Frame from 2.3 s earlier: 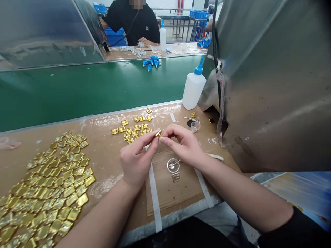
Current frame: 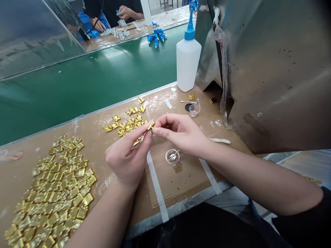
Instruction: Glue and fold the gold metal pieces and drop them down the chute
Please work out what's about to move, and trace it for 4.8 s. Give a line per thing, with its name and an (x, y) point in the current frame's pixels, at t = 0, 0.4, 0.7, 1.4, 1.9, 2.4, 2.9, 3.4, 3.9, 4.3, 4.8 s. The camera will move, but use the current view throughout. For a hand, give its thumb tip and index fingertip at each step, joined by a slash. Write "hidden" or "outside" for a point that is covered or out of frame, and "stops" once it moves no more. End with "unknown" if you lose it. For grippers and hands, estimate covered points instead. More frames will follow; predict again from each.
gold plate with ring attached: (151, 126) (151, 127) (153, 128) (146, 133) (149, 130) (152, 127) (147, 133) (148, 134) (145, 134) (149, 147) (149, 165)
left hand: (149, 133)/(150, 124) (150, 133)/(151, 124) (153, 130)/(148, 125) (150, 132)/(151, 129) (150, 131)/(147, 124) (152, 138)/(135, 135) (150, 139)/(130, 143) (148, 141)/(140, 158) (149, 141)/(128, 142) (153, 149)/(122, 153) (160, 170)/(124, 164)
right hand: (146, 131)/(155, 133) (147, 132)/(154, 132) (151, 121)/(159, 125) (152, 140)/(146, 129) (152, 137)/(149, 130) (152, 128)/(153, 127) (148, 140)/(150, 134) (149, 140)/(149, 135) (148, 143)/(148, 138) (152, 152)/(142, 136) (155, 157)/(151, 154)

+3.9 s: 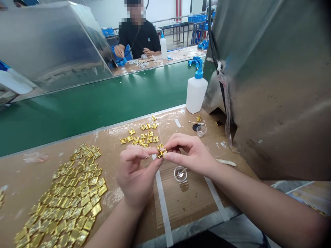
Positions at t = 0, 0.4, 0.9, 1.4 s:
gold plate with ring attached: (161, 151) (165, 163) (166, 178) (169, 177)
left hand: (162, 157)/(149, 157) (167, 165)/(145, 166) (174, 184)/(145, 175) (175, 180)/(145, 179)
right hand: (163, 159)/(163, 154) (168, 167)/(160, 153) (171, 172)/(168, 169) (172, 174)/(169, 168)

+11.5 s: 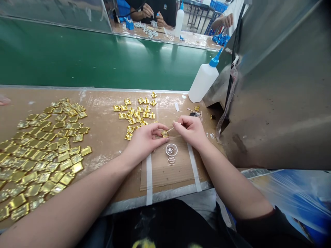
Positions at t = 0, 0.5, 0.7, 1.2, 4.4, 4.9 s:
gold ring: hidden hidden hidden hidden outside (310, 204)
right hand: (173, 123)/(182, 131) (173, 126)/(182, 132) (173, 124)/(182, 132) (173, 125)/(182, 133) outside outside/(274, 194)

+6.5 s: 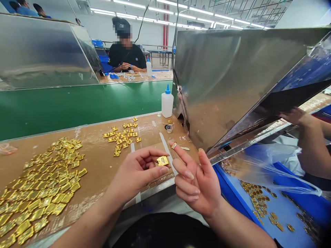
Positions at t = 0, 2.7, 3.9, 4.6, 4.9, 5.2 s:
rectangular gold plate: (162, 161) (154, 176) (156, 166) (160, 170) (158, 174) (155, 172)
gold ring: (174, 145) (160, 155) (158, 159) (160, 164) (158, 168) (158, 167)
left hand: (171, 169)/(167, 157) (148, 172)/(159, 162) (153, 161)/(162, 161) (161, 168)/(167, 165) (162, 173)/(164, 171) (160, 171)/(163, 168)
right hand: (197, 147)/(171, 144) (164, 171)/(157, 157) (159, 172)/(152, 161) (161, 169)/(154, 169) (162, 170)/(154, 172) (163, 175)/(152, 168)

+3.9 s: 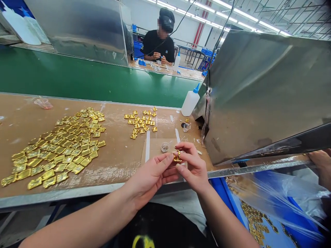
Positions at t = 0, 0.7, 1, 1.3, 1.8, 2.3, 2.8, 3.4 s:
rectangular gold plate: (177, 160) (179, 165) (177, 168) (176, 165) (178, 170) (176, 161) (185, 170) (177, 170)
gold ring: (178, 154) (180, 160) (180, 163) (180, 161) (183, 168) (185, 172) (187, 176) (176, 177)
left hand: (177, 155)/(181, 157) (182, 163)/(184, 162) (183, 169)/(182, 168) (183, 166)/(182, 165) (183, 171)/(183, 173) (177, 167)/(181, 157) (178, 178)/(197, 165) (170, 172)/(182, 170)
right hand: (176, 166)/(172, 154) (178, 165)/(174, 163) (181, 166)/(177, 166) (182, 171)/(176, 161) (183, 179)/(179, 171) (188, 174)/(184, 165) (185, 176)/(184, 170) (178, 175)/(178, 174)

